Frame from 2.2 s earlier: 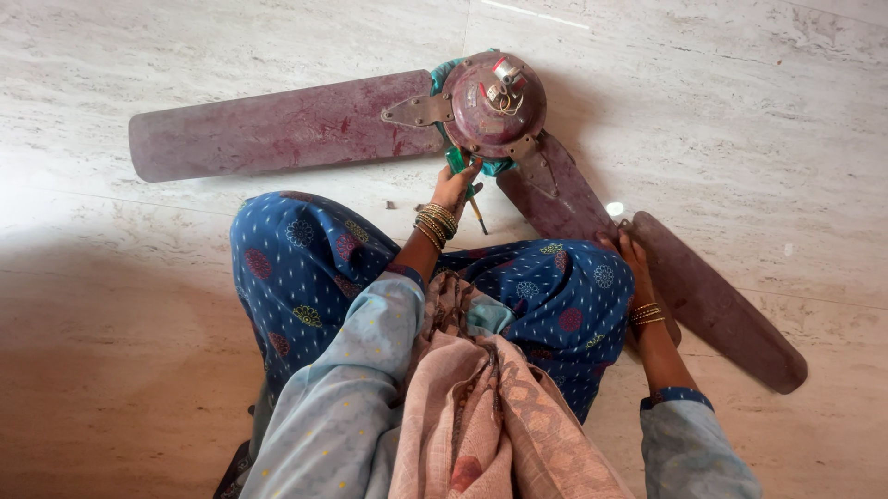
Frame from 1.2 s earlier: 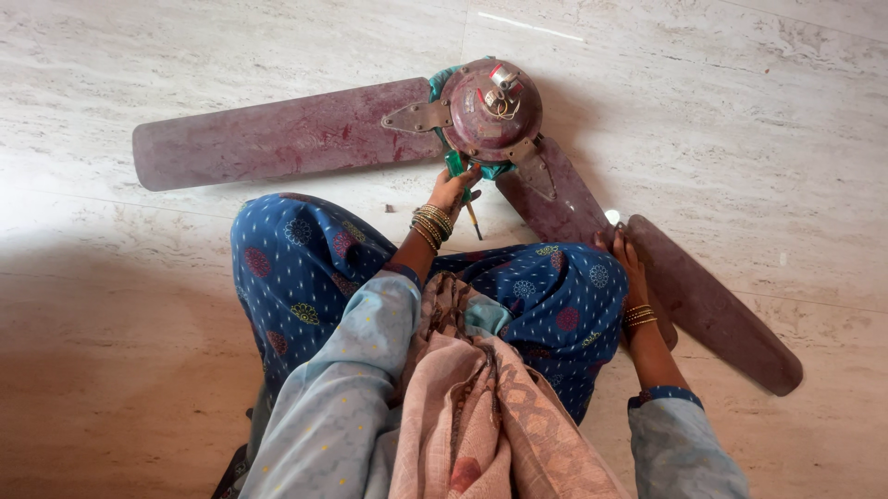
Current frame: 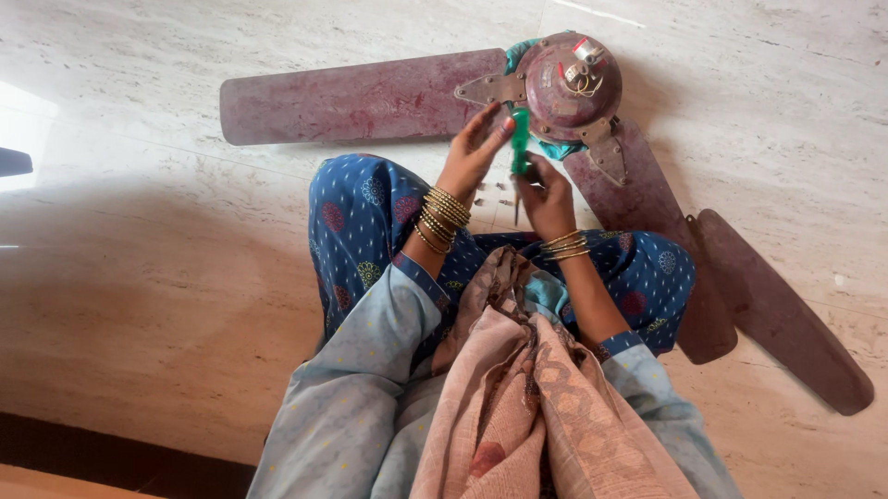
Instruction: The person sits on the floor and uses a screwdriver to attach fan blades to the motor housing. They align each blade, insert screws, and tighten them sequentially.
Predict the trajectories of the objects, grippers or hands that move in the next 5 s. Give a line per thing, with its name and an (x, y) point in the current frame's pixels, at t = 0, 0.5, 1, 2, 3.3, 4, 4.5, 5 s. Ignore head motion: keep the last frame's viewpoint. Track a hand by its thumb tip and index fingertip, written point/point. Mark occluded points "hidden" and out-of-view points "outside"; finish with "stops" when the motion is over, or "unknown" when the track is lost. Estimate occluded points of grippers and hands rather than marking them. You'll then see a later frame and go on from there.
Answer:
green-handled screwdriver: (519, 161) (520, 185) (599, 153) (623, 136) (615, 134) (617, 132) (615, 131) (610, 133)
left hand: (502, 125)/(499, 108) (470, 123)/(471, 123) (525, 147)/(523, 151) (598, 170)/(594, 177) (595, 165)/(588, 172) stops
right hand: (521, 179)/(520, 158) (510, 189)/(522, 182) (579, 163)/(579, 160) (619, 137)/(620, 133) (606, 131)/(610, 128) (602, 132)/(615, 126) (597, 131)/(613, 131) (592, 135)/(612, 136)

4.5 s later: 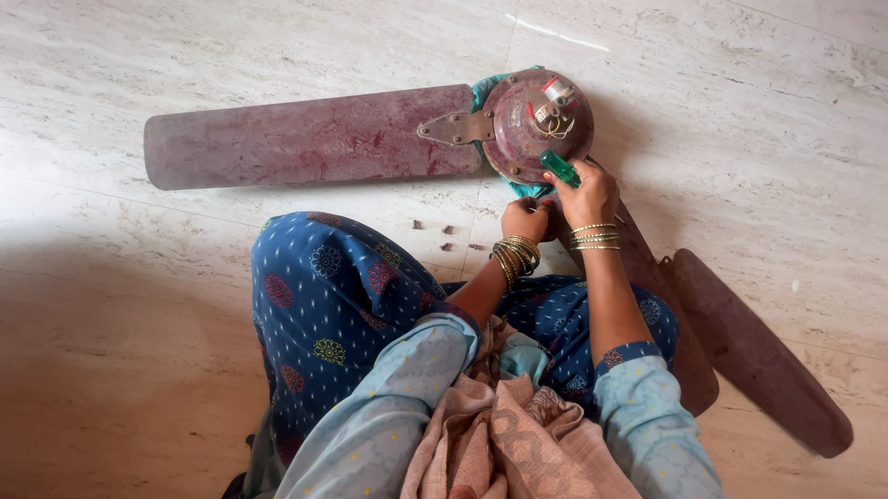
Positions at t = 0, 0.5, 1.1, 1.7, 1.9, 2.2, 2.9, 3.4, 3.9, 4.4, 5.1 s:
green-handled screwdriver: (563, 175) (558, 176) (558, 178) (550, 181) (550, 181) (550, 184) (644, 191) (654, 196) (637, 190) (604, 185) (593, 190)
left hand: (548, 203)/(540, 207) (544, 208)/(540, 210) (545, 208)/(541, 212) (534, 212)/(534, 218) (532, 216)/(534, 218) (534, 216)/(535, 220) (538, 215)/(537, 217) (520, 213)/(518, 208) (494, 230)/(497, 226) (514, 238)/(509, 240) (523, 242)/(516, 242)
right hand: (546, 175)/(561, 174) (542, 178)/(560, 179) (539, 177)/(557, 175) (533, 182)/(556, 182) (536, 181)/(560, 185) (540, 180)/(562, 184) (638, 176)/(649, 164) (645, 191)/(670, 178) (638, 191)/(666, 177) (612, 186)/(651, 170) (598, 193)/(628, 169)

